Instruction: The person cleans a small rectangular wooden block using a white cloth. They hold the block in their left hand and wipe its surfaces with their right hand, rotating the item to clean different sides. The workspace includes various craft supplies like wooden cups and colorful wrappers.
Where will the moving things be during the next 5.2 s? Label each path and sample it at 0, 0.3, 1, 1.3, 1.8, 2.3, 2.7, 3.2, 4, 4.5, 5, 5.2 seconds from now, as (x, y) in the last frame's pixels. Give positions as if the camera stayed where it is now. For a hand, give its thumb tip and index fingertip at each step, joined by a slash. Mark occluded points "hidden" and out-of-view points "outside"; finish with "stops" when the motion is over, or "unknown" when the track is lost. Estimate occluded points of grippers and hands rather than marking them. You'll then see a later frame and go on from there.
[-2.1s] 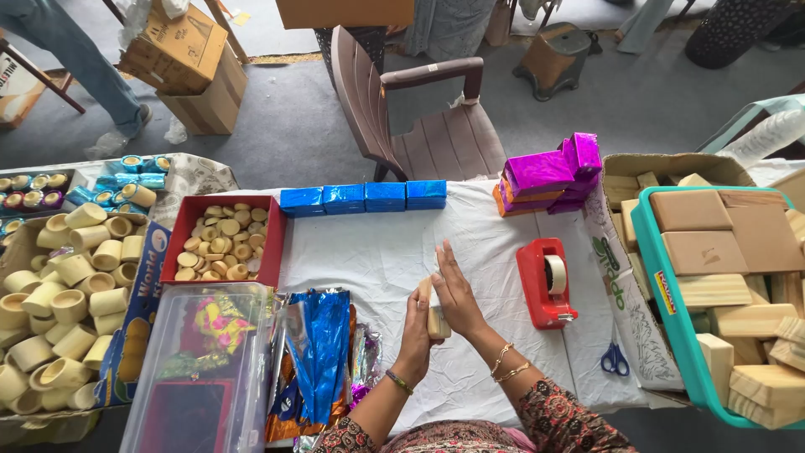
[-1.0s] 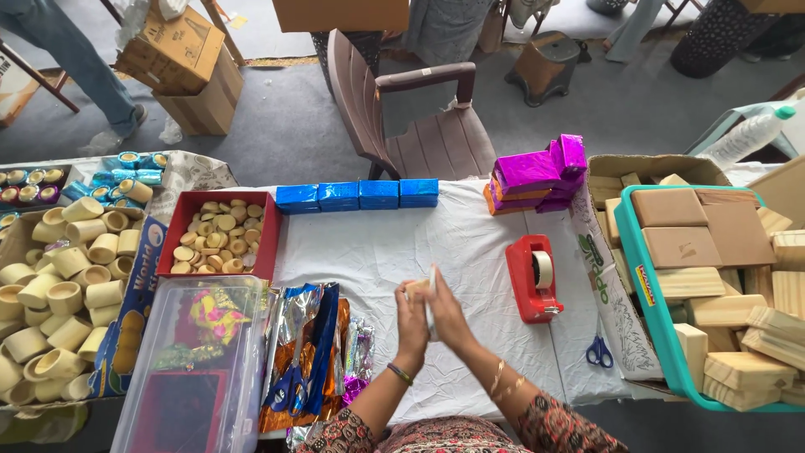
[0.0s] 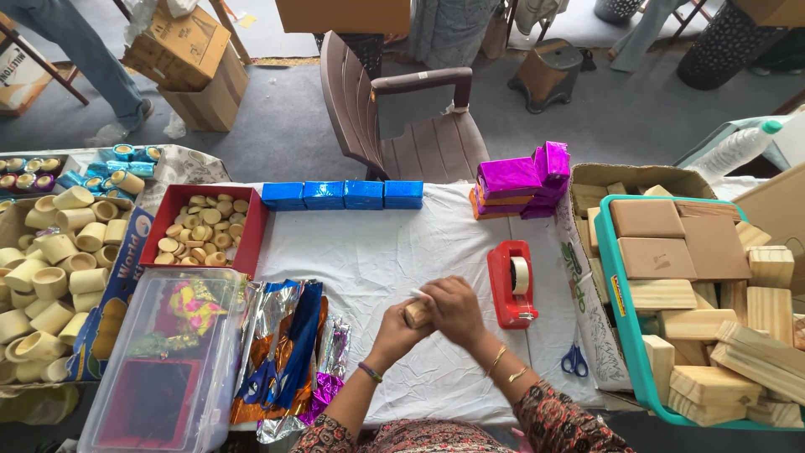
small rectangular wooden block: (418, 313) (415, 316) (407, 323) (403, 323) (401, 321) (400, 320) (399, 321) (399, 323) (398, 314) (398, 310) stops
small white cloth: (421, 294) (418, 294) (407, 304) (406, 298) (385, 326) (399, 296) (380, 330) (397, 310) (402, 291) (377, 315) (405, 278) (382, 313)
left hand: (437, 327)/(432, 313) (434, 321)/(427, 304) (426, 328)/(416, 319) (417, 327)/(408, 318) (411, 331)/(402, 317) (416, 323)/(406, 316) (409, 330)/(403, 317) (417, 326)/(407, 318) (412, 317)/(402, 302) (403, 312)/(397, 305) (409, 313)/(399, 292) (408, 313)/(404, 303)
right hand: (422, 297)/(421, 293) (426, 293)/(418, 282) (412, 300)/(407, 280) (410, 293)/(406, 274) (382, 315)/(371, 291) (405, 292)/(397, 275) (378, 325)/(370, 300) (401, 301)/(390, 289) (407, 286)/(400, 270) (378, 305)/(367, 290) (408, 274)/(402, 261) (381, 302)/(371, 284)

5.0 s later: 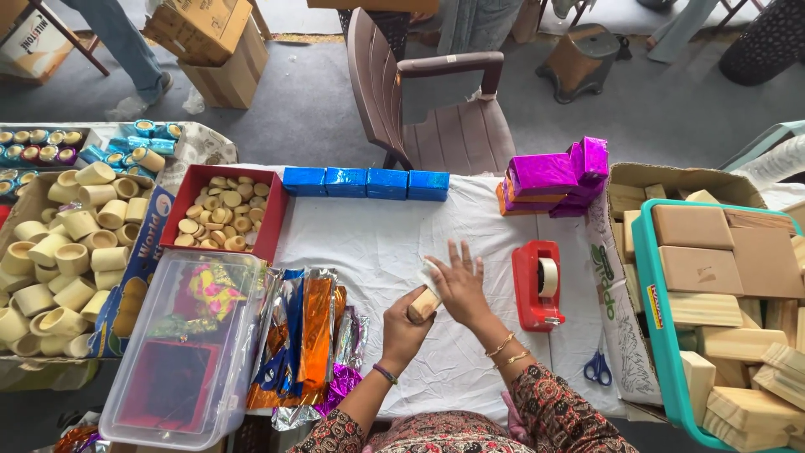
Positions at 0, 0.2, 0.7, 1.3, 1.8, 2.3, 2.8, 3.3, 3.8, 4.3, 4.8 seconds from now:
small rectangular wooden block: (424, 305) (427, 305) (434, 305) (423, 306) (412, 290) (409, 295) (425, 321) (425, 315) (405, 289) (404, 289) (417, 318)
small white cloth: (430, 274) (407, 311) (438, 274) (428, 282) (420, 305) (417, 299) (426, 282) (433, 288) (416, 307) (416, 298) (422, 307)
left hand: (434, 312)/(425, 290) (432, 311)/(428, 301) (451, 321)/(438, 302) (415, 287)/(413, 268) (397, 275)/(402, 271) (399, 278)/(408, 275) (417, 292)/(421, 288) (419, 286)/(422, 283) (389, 274)/(395, 271) (391, 277)/(397, 274) (404, 292)/(411, 291)
right hand: (434, 271)/(427, 256) (407, 300)/(396, 280) (446, 260)/(431, 266) (433, 279)/(439, 259) (422, 303)/(426, 282) (422, 295)/(426, 278) (433, 280)/(435, 266) (438, 287)/(442, 272) (419, 309)/(424, 285) (422, 301)/(415, 288) (427, 295)/(416, 289)

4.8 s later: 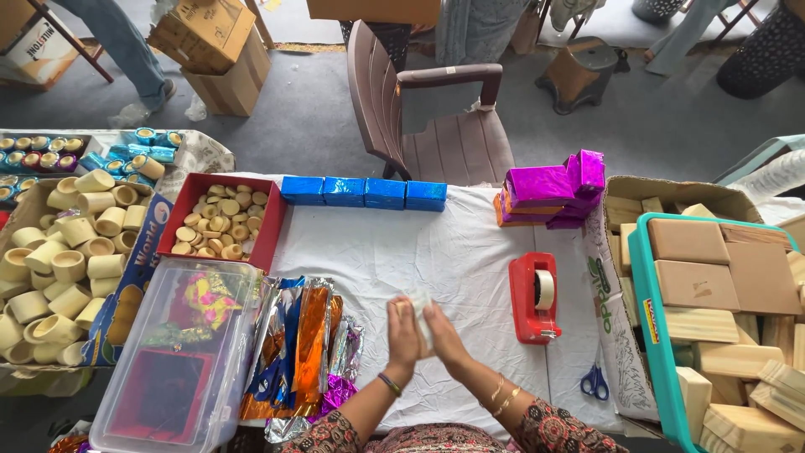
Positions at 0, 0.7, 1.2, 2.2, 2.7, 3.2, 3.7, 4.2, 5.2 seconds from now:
small rectangular wooden block: (416, 330) (402, 309) (415, 307) (412, 292) (425, 312) (433, 327) (419, 317) (416, 300) (439, 325)
small white cloth: (421, 318) (417, 323) (438, 311) (422, 313) (428, 294) (433, 288) (423, 306) (425, 318) (434, 283)
left hand: (404, 303)/(411, 302) (391, 297)/(396, 295) (408, 294)/(397, 292) (402, 286)/(402, 273) (413, 290)/(416, 283) (422, 294)/(431, 292) (406, 291)/(419, 292) (403, 285)/(410, 282) (432, 293)/(432, 290)
right hand: (426, 306)/(416, 301) (424, 322)/(421, 310) (437, 297)/(426, 299) (424, 315)/(434, 287) (427, 293)/(438, 266) (435, 292)/(440, 272) (429, 309)/(437, 284) (427, 315)/(434, 288) (442, 284)/(434, 270)

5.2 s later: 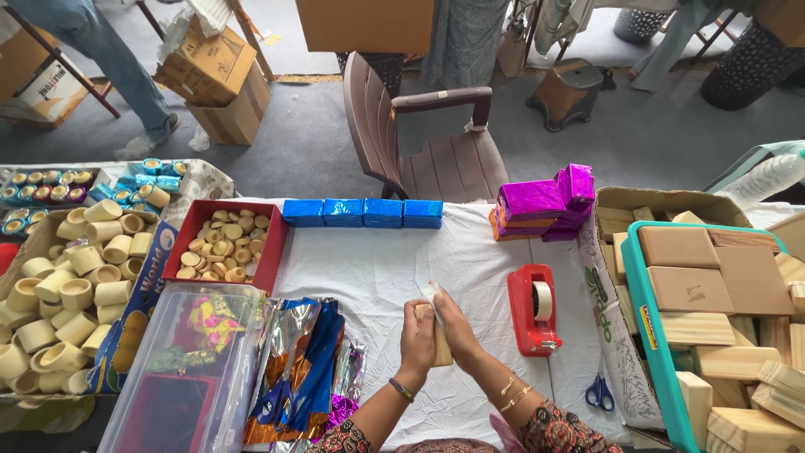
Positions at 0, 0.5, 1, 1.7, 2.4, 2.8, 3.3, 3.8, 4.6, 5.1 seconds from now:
small rectangular wooden block: (438, 338) (443, 311) (426, 331) (400, 310) (412, 328) (408, 325) (408, 324) (432, 352) (432, 347) (404, 317)
small white cloth: (430, 297) (464, 285) (425, 307) (409, 337) (429, 326) (425, 323) (428, 332) (437, 312) (440, 312) (416, 338)
left hand: (429, 307)/(429, 304) (443, 313)/(421, 302) (415, 311)/(410, 294) (383, 301)/(392, 291) (426, 319)/(406, 303) (398, 305)/(402, 299) (402, 308)/(403, 303) (426, 328)/(426, 322) (425, 322)/(425, 316) (394, 304)/(399, 300)
right hand: (438, 297)/(429, 285) (468, 285)/(458, 278) (432, 309)/(426, 288) (415, 342)/(421, 310) (436, 319)/(436, 304) (433, 330)/(426, 324) (429, 338)/(432, 321) (437, 318)/(432, 313) (439, 315)/(436, 313) (426, 341)/(424, 316)

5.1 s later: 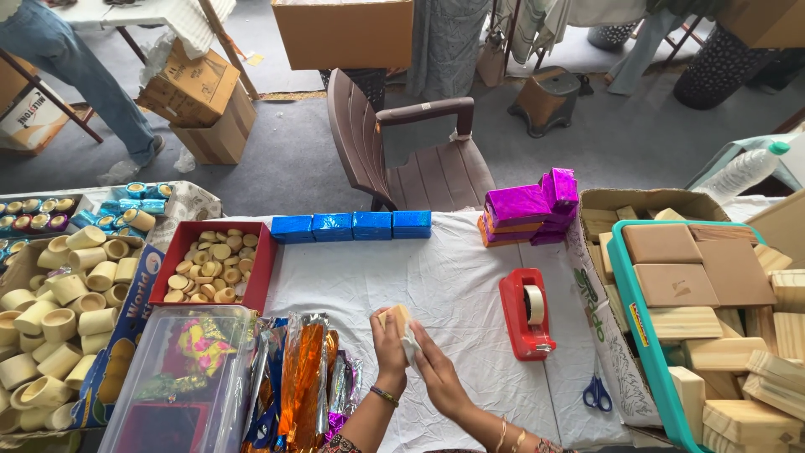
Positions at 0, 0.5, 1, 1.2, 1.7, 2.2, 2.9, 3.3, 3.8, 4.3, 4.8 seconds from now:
small rectangular wooden block: (398, 326) (406, 333) (423, 349) (400, 329) (405, 342) (425, 354) (441, 345) (430, 345) (426, 342) (410, 326) (404, 327)
small white cloth: (410, 346) (417, 339) (425, 319) (418, 351) (412, 338) (419, 320) (441, 301) (435, 306) (424, 309) (419, 316) (409, 333)
left hand: (386, 314)/(391, 310) (402, 319)/(405, 313) (415, 319)/(413, 320) (394, 310)/(394, 312) (402, 319)/(404, 319) (413, 324)/(413, 323) (443, 344)/(433, 326) (424, 326)/(420, 313) (417, 316)/(415, 312) (408, 309)/(398, 303) (381, 313)/(389, 305)
right hand: (420, 349)/(417, 324) (421, 326)/(417, 303) (427, 322)/(424, 311) (423, 340)/(422, 320) (416, 332)/(414, 307) (421, 321)/(419, 301) (453, 291)/(438, 298) (437, 308)/(435, 289) (424, 312)/(429, 288) (428, 316)/(432, 293) (419, 345)/(408, 332)

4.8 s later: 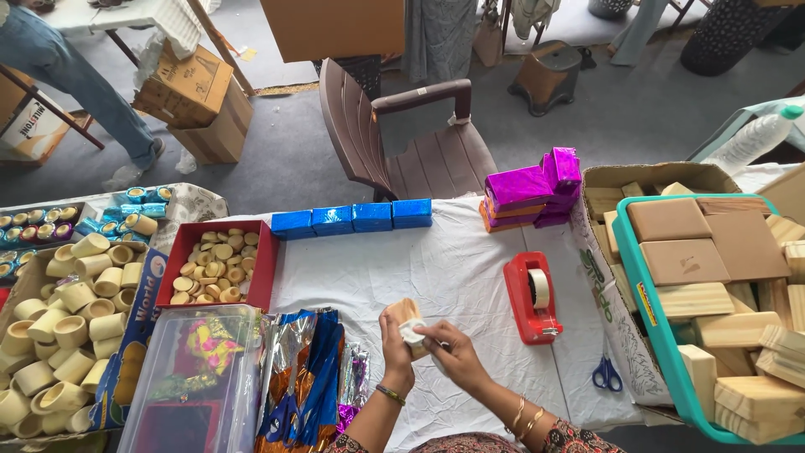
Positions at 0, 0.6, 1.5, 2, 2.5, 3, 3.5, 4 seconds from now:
small rectangular wooden block: (409, 326) (424, 336) (423, 343) (429, 342) (411, 323) (430, 340) (411, 315) (423, 334)
small white cloth: (414, 332) (425, 314) (419, 322) (424, 315) (416, 341) (426, 309) (414, 336) (421, 304)
left hand: (385, 313)/(394, 304) (404, 317)/(412, 305) (402, 322)/(414, 312) (406, 320)/(418, 310) (389, 310)/(404, 304) (408, 317)/(425, 311) (390, 307)/(404, 296) (403, 310)/(417, 302)
right hand: (425, 343)/(413, 331) (438, 330)/(429, 315) (435, 338)/(420, 326) (440, 329)/(426, 318) (428, 346)/(413, 338) (437, 317)/(423, 306) (428, 346)/(412, 335) (431, 315)/(421, 301)

